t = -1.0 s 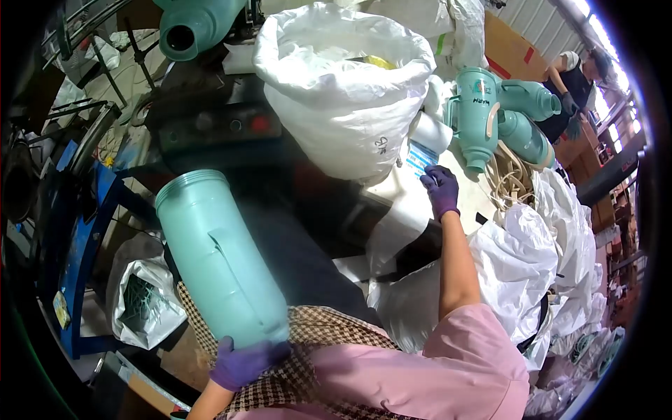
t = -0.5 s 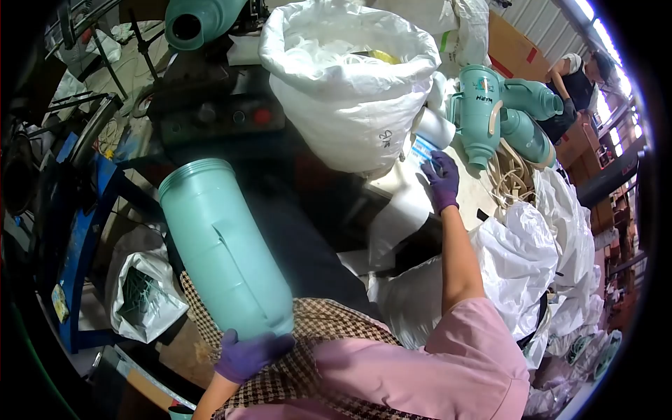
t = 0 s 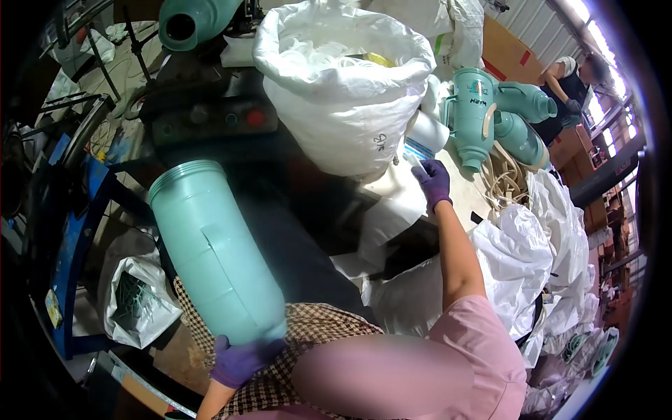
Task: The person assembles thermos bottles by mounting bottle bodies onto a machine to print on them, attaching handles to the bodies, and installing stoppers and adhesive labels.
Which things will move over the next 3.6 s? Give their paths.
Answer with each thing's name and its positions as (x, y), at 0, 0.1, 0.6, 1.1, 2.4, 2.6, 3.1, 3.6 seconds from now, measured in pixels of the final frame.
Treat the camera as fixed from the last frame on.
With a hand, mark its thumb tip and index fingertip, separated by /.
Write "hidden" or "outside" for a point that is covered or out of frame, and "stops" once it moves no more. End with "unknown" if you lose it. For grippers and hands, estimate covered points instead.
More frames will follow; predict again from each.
roll of blue and white labels with trailing backing strip: (419, 150) (418, 150) (419, 158) (417, 168) (413, 167) (409, 178) (394, 185) (394, 185)
small blue and white adhesive label: hidden hidden hidden hidden (347, 231) (370, 284) (248, 201) hidden
left hand: (257, 342)/(269, 335) (264, 345)/(273, 339) (268, 346)/(256, 329) (239, 331)/(251, 326) (261, 343)/(270, 320) (279, 348)/(276, 333) (256, 335)/(264, 317) (238, 329)/(261, 315)
right hand: (414, 172)/(420, 165) (414, 169)/(420, 166) (414, 186)/(446, 163) (406, 203)/(427, 177) (353, 241)/(355, 232) (377, 288)/(375, 279) (259, 195)/(253, 188) (194, 202)/(191, 189)

